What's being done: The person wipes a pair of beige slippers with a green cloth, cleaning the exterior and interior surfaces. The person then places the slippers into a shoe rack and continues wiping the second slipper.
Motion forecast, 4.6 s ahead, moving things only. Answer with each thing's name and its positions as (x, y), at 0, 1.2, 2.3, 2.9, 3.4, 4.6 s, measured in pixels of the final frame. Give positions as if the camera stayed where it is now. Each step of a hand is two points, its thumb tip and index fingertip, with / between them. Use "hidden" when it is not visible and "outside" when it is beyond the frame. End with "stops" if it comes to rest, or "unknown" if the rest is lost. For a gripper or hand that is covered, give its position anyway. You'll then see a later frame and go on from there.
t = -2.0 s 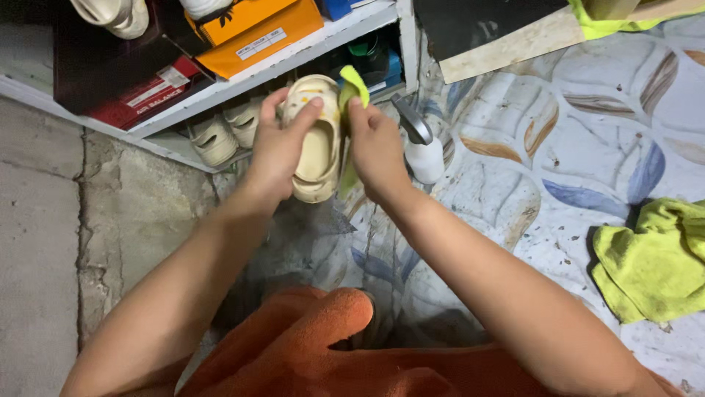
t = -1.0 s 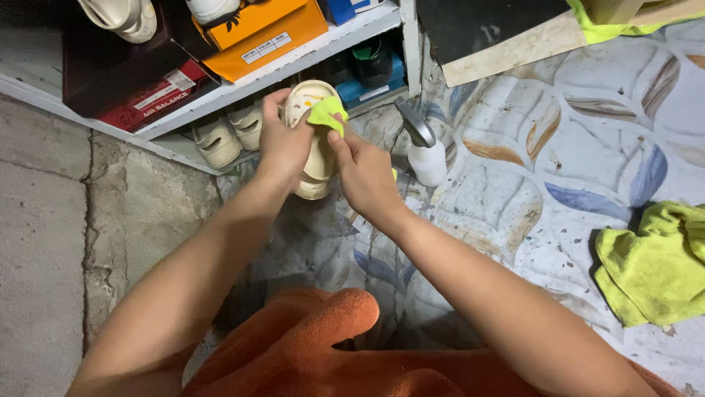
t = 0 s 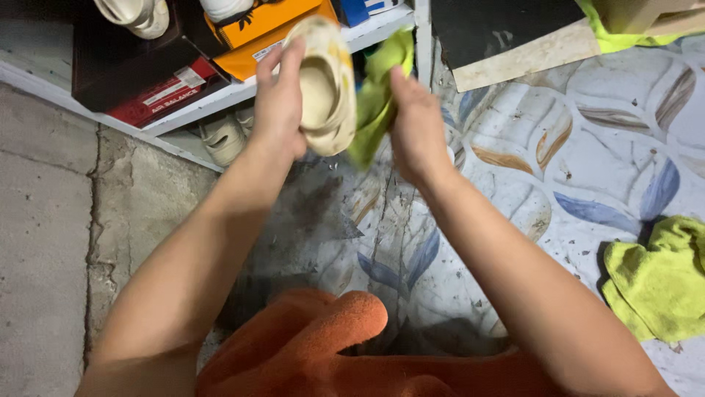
beige slipper with yellow print: (324, 86) (305, 79) (341, 68) (347, 78) (372, 97) (334, 89)
small green cloth: (379, 94) (323, 84) (385, 101) (394, 108) (425, 107) (359, 83)
left hand: (298, 44)/(289, 46) (276, 45)/(302, 47) (305, 41)/(317, 29) (311, 47)/(335, 39) (348, 63)/(360, 52) (340, 81)/(311, 57)
right hand: (401, 68)/(373, 80) (337, 110)/(339, 75) (398, 61)/(368, 61) (400, 71)/(392, 60) (446, 68)/(433, 64) (358, 88)/(361, 78)

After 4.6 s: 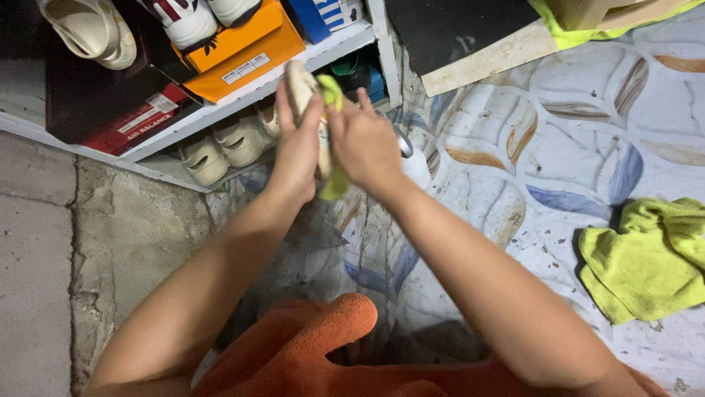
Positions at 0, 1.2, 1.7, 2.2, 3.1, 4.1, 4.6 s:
beige slipper with yellow print: (310, 108) (288, 92) (309, 91) (302, 93) (310, 93) (289, 83) (298, 95)
small green cloth: (332, 101) (333, 82) (352, 80) (341, 91) (358, 96) (331, 93) (343, 99)
left hand: (314, 101)/(285, 80) (307, 97)/(266, 67) (334, 111)/(272, 64) (323, 107)/(272, 68) (327, 118)/(283, 63) (324, 129)/(307, 83) (335, 135)/(330, 106)
right hand: (330, 106)/(334, 96) (327, 91)/(356, 83) (353, 82)/(336, 88) (337, 94)/(329, 93) (356, 80)/(325, 81) (334, 98)/(331, 89) (344, 89)/(334, 87)

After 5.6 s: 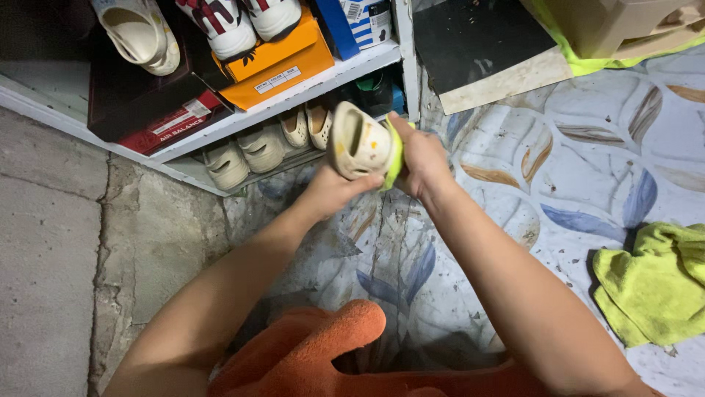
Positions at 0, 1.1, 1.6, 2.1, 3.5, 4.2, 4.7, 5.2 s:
beige slipper with yellow print: (360, 142) (326, 133) (327, 131) (342, 141) (315, 101) (306, 116) (315, 116) (343, 130)
small green cloth: (394, 152) (385, 151) (357, 139) (373, 146) (353, 154) (364, 137) (355, 145) (393, 128)
left hand: (379, 181)/(376, 153) (347, 169)/(346, 150) (359, 169)/(353, 139) (370, 178)/(367, 147) (312, 119)/(306, 98) (325, 134)/(303, 102) (343, 130)/(300, 106) (366, 147)/(319, 115)
right hand: (393, 114)/(380, 127) (411, 135)/(379, 133) (363, 142)/(362, 133) (380, 117)/(375, 137) (357, 140)/(360, 126) (371, 122)/(362, 103) (363, 135)/(363, 130) (395, 116)/(397, 114)

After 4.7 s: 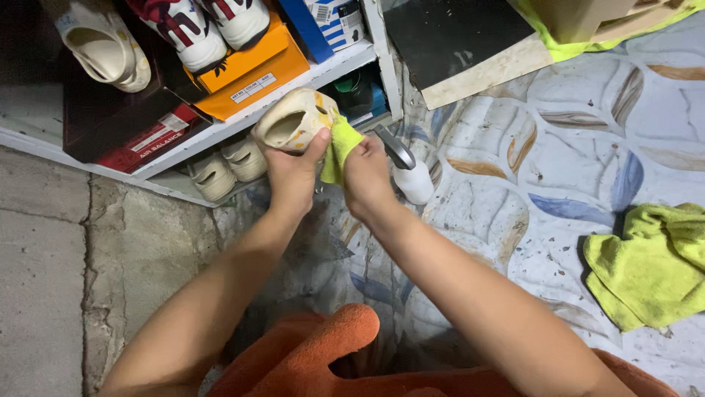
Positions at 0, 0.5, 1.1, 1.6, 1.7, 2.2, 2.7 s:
beige slipper with yellow print: (296, 121) (324, 134) (311, 132) (299, 126) (304, 133) (302, 133) (288, 117)
small green cloth: (339, 148) (377, 129) (353, 134) (342, 139) (346, 132) (344, 145) (340, 149)
left hand: (324, 134)/(281, 113) (348, 149)/(300, 121) (336, 148)/(290, 122) (324, 141)/(288, 119) (331, 149)/(287, 124) (328, 147)/(294, 125) (308, 135)/(286, 110)
right hand: (346, 137)/(347, 132) (378, 117)/(380, 114) (356, 125)/(346, 131) (340, 130)/(328, 129) (350, 115)/(337, 129) (347, 124)/(335, 135) (337, 124)/(322, 121)

